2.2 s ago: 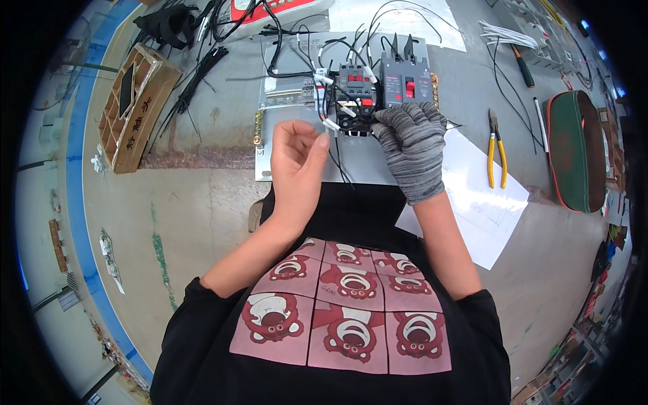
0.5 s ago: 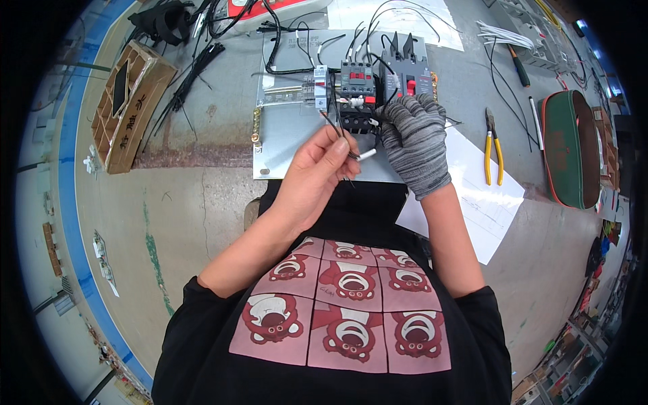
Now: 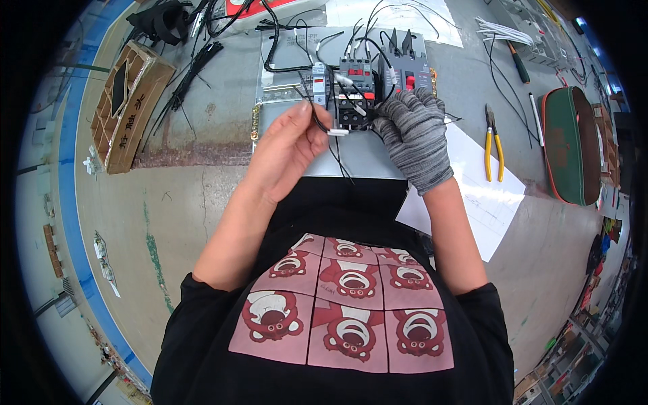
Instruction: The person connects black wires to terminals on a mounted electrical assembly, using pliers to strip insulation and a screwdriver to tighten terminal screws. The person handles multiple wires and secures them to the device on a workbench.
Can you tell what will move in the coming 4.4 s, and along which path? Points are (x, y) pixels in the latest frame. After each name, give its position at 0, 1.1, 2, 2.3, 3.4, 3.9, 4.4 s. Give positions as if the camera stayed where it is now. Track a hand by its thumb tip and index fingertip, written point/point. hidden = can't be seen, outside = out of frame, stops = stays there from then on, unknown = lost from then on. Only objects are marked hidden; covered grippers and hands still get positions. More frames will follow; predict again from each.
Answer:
bundle of black wires with white sleeves: (352, 122) (365, 127) (351, 119) (347, 119) (340, 120) (342, 124) (342, 126)
long black wire: hidden hidden hidden hidden (402, 155) (409, 160) (424, 143)
left hand: (309, 109)/(325, 120) (341, 125)/(350, 123) (309, 113)/(318, 109) (305, 108)/(315, 102) (361, 165)/(366, 141) (376, 160)/(376, 132) (364, 159)/(382, 141)
right hand: (383, 121)/(383, 110) (382, 117)/(381, 105) (377, 117)/(382, 105) (376, 117)/(381, 105) (399, 167)/(405, 162) (405, 167)/(408, 163) (418, 151)/(422, 144)

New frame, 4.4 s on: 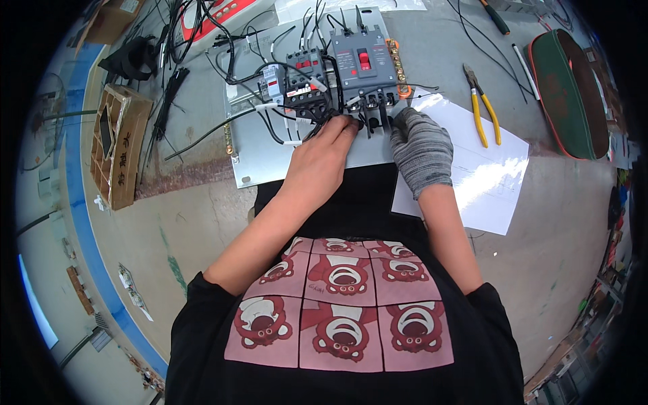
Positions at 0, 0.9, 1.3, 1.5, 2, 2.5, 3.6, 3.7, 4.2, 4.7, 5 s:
bundle of black wires with white sleeves: (309, 122) (311, 118) (310, 118) (302, 111) (303, 110) (312, 120) (312, 120) (312, 120) (315, 162) (319, 124) (337, 105)
long black wire: (390, 122) (385, 109) (385, 110) (390, 133) (402, 142) (415, 152) (415, 152) (415, 152) (418, 126) (419, 123) (427, 131)
white wiring diagram sheet: (472, 165) (472, 165) (472, 165) (472, 165) (472, 165) (460, 167) (513, 162) stops
left hand: (340, 150)/(355, 127) (352, 152)/(361, 136) (349, 151)/(360, 124) (344, 145)/(362, 105) (338, 141)/(365, 104) (359, 177)/(375, 163) (391, 187)/(405, 169) (377, 182)/(392, 161) (392, 195)/(411, 168) (342, 163)/(351, 149) (353, 146)/(362, 137)
right hand: (399, 130)/(403, 122) (400, 113)/(407, 105) (396, 113)/(403, 105) (407, 107)/(401, 94) (402, 118)/(387, 99) (460, 149)/(463, 137) (545, 120)/(548, 115) (515, 119)/(517, 114) (424, 122)/(430, 113) (422, 118)/(426, 114) (421, 119)/(424, 114)

